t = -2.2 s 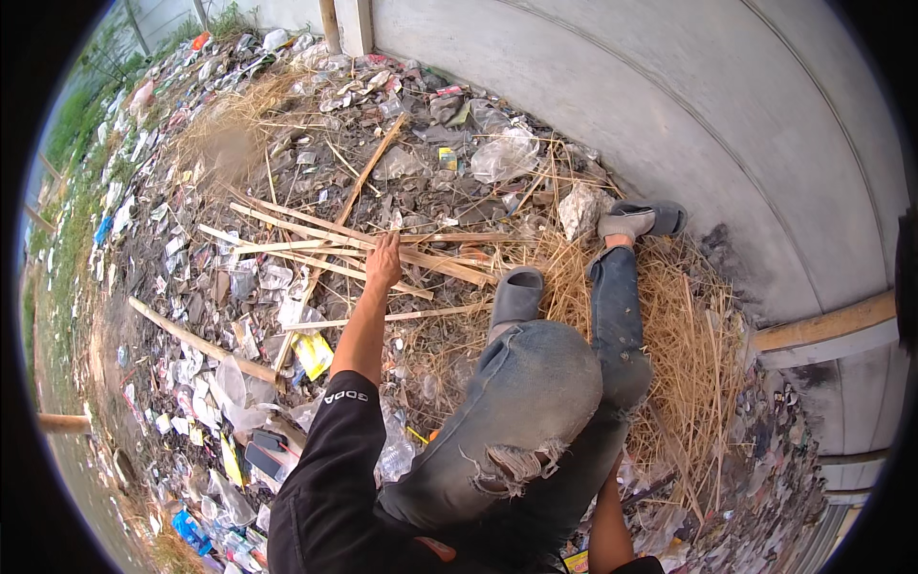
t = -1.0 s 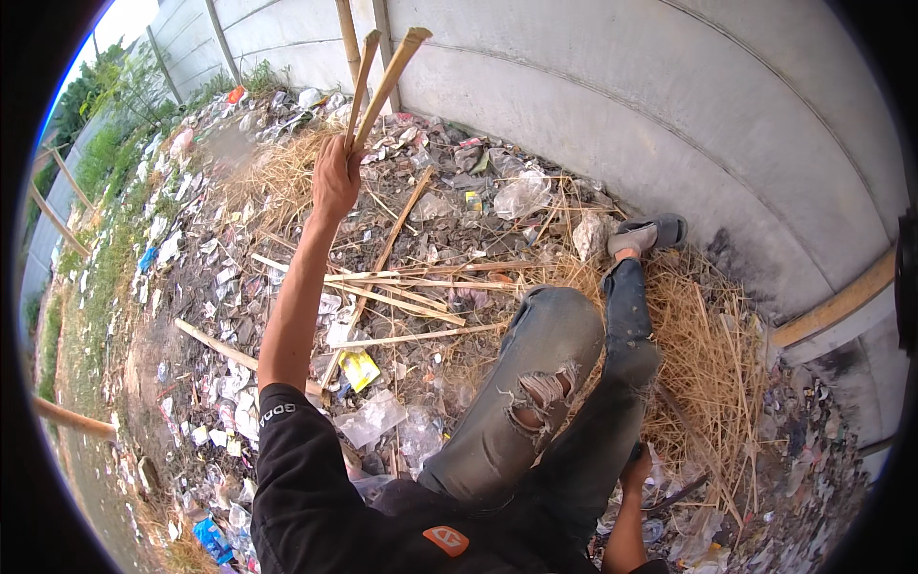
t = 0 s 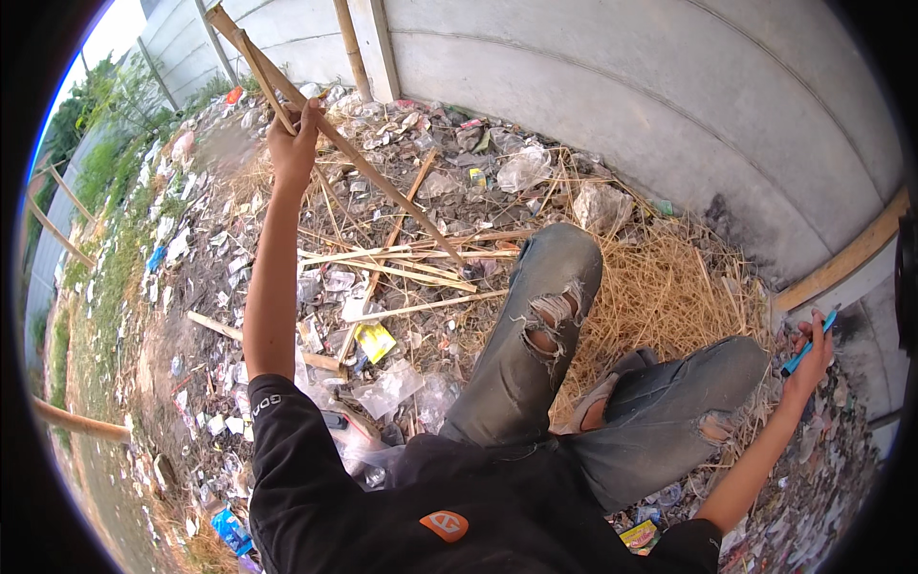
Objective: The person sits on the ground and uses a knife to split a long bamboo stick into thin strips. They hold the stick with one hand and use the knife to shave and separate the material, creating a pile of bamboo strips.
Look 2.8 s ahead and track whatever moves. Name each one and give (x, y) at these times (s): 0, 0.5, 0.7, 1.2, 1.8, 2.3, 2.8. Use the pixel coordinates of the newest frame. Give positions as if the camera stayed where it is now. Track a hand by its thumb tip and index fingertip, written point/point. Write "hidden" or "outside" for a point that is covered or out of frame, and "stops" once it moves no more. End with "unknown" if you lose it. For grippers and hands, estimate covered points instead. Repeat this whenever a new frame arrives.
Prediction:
long bamboo stick with flared end: (351, 154) (462, 106) (507, 103) (546, 95) (575, 86) (664, 146) (683, 139)
darker split bamboo stick: (298, 141) (422, 102) (469, 97) (538, 66) (548, 70) (329, 119) hidden
blue utility knife: (810, 342) (674, 211) (621, 225) (552, 163) (576, 174) (678, 172) (695, 191)
left hand: (314, 100)/(315, 112) (453, 54)/(465, 76) (497, 51)/(503, 80) (575, 36)/(552, 66) (578, 37)/(583, 82) (292, 41)/(307, 51) (640, 78)/(628, 62)
right hand: (817, 316)/(813, 309) (663, 212)/(657, 212) (602, 235)/(610, 222) (525, 180)/(532, 164) (551, 180)/(557, 169) (660, 164)/(650, 163) (674, 170)/(670, 155)

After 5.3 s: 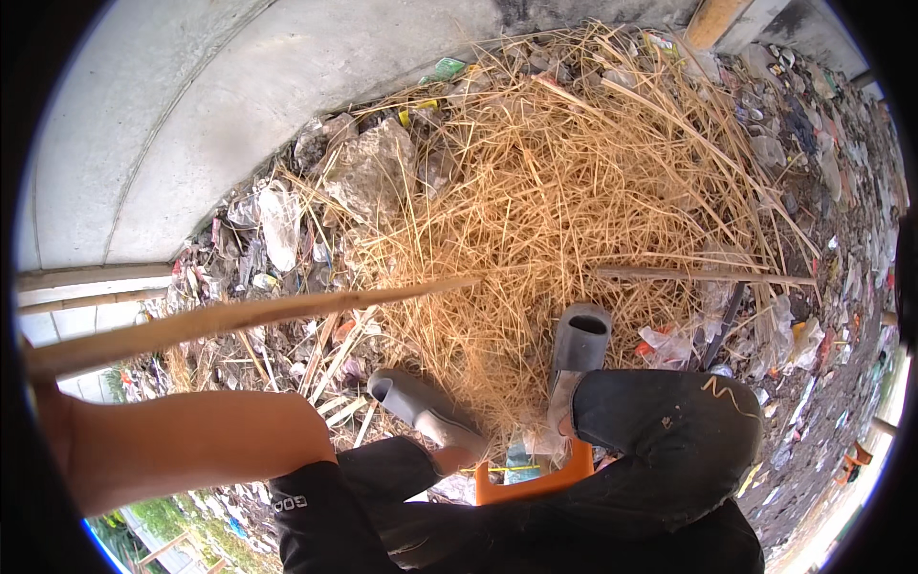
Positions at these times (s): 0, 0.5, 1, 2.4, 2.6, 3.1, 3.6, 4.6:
long bamboo stick with flared end: hidden hidden (105, 461) (125, 530) hidden hidden hidden hidden
steel machete: hidden hidden hidden outside hidden (429, 569) hidden (467, 482)
right hand: (677, 383)/(686, 383) (683, 374)/(692, 375) (736, 360)/(745, 361) outside unknown

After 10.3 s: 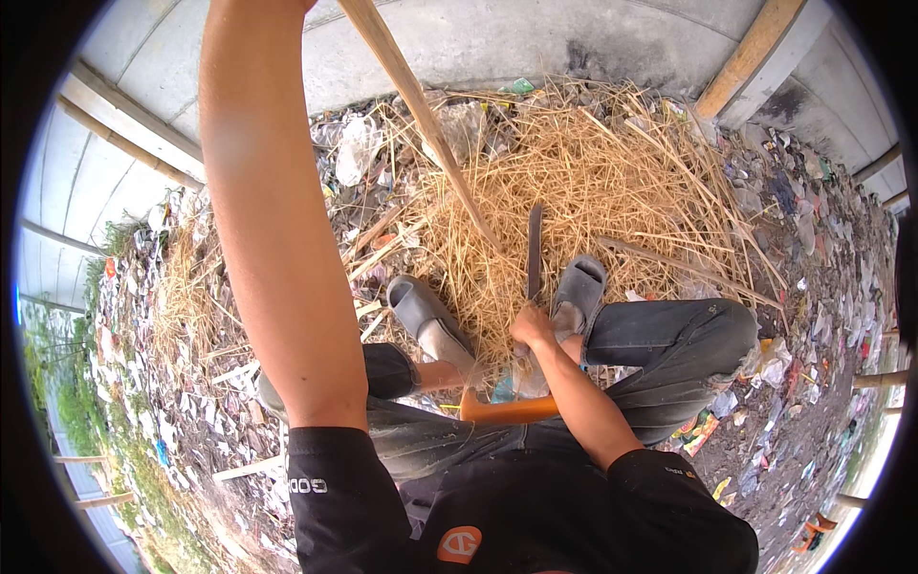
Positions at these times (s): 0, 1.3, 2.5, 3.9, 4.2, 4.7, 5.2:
long bamboo stick with flared end: (419, 108) (428, 28) (422, 71) (421, 42) (447, 56) (449, 74) (418, 68)
steel machete: (534, 273) (548, 210) (762, 156) hidden (558, 226) (532, 286) (787, 210)
right hand: (520, 320)/(534, 303) (585, 286)/(585, 233) (763, 245)/(771, 174) (873, 346)/(882, 260) (599, 319)/(587, 267) (587, 322)/(588, 289) (703, 344)/(713, 256)

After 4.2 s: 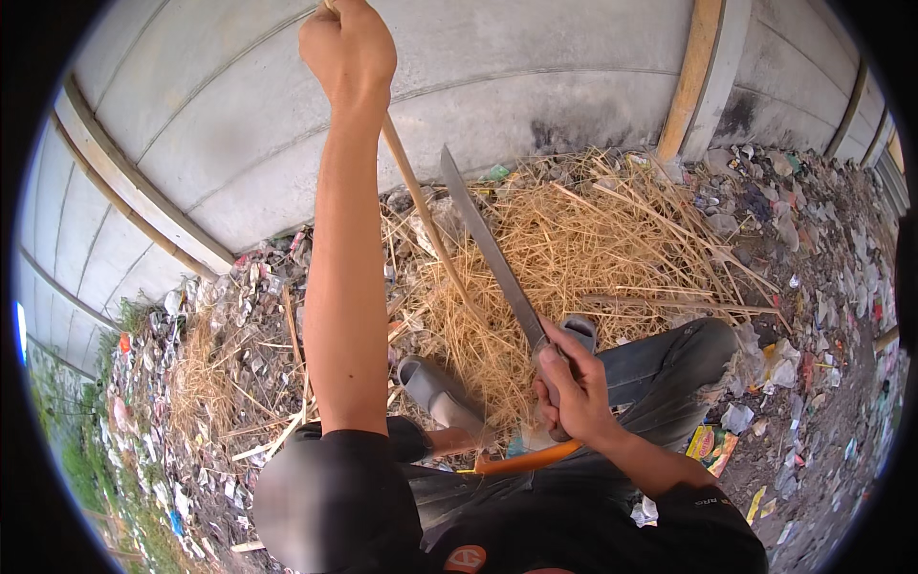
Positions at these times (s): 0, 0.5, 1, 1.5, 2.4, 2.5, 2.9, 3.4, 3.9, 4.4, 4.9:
long bamboo stick with flared end: (407, 172) (410, 185) (389, 182) (367, 179) (361, 187) (359, 184) (393, 185) (369, 213) (355, 205) (393, 194) (413, 186)
steel machete: (509, 284) (505, 340) (672, 213) (803, 192) (505, 270) (558, 178) (525, 374) (560, 356) (528, 345) (501, 230) (492, 335)
left hand: outside/(350, 36) outside/(358, 38) (278, 4)/(312, 38) (247, 29)/(284, 58) (229, 39)/(270, 69) (232, 38)/(273, 69) (257, 12)/(299, 48) (312, 158)/(347, 176) (320, 182)/(359, 212) (372, 148)/(389, 193) (403, 161)/(415, 203)
right hand: (553, 348)/(541, 312) (555, 359)/(554, 334) (627, 339)/(622, 271) (736, 266)/(733, 192) (525, 333)/(524, 307) (559, 277)/(559, 235) (510, 396)/(517, 396) (554, 396)/(559, 392) (531, 404)/(536, 383) (511, 277)/(510, 276) (491, 366)/(499, 379)

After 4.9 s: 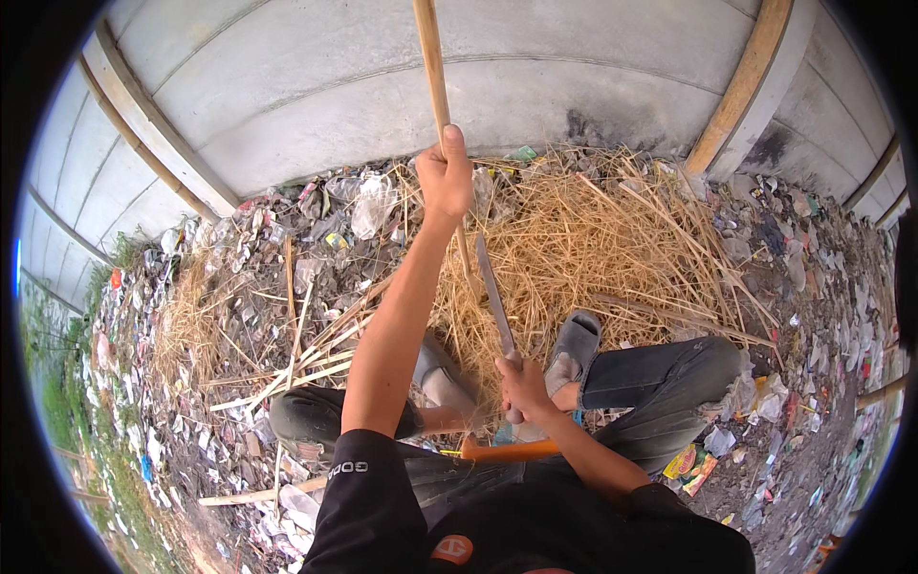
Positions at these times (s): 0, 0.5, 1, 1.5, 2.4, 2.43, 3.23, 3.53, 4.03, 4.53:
long bamboo stick with flared end: (448, 151) (441, 157) (393, 176) (392, 170) (397, 173) (404, 173) (320, 216) (349, 195) (375, 172) (375, 179)
steel machete: (501, 319) (618, 239) (697, 173) (552, 198) (515, 266) (492, 284) (491, 350) (502, 325) (488, 337) (693, 252)
left hand: (441, 122)/(445, 169) (448, 118)/(453, 166) (381, 141)/(398, 185) (384, 140)/(392, 181) (407, 150)/(400, 185) (409, 150)/(402, 185) (271, 173)/(307, 197) (344, 169)/(360, 204) (360, 142)/(381, 182) (352, 142)/(384, 177)
right hand: (496, 350)/(501, 365) (544, 311)/(537, 339) (611, 217)/(600, 258) (526, 279)/(532, 300) (491, 338)/(495, 347) (485, 353)/(490, 359) (495, 381)/(501, 384) (498, 367)/(505, 377) (489, 376)/(495, 396) (592, 267)/(581, 312)

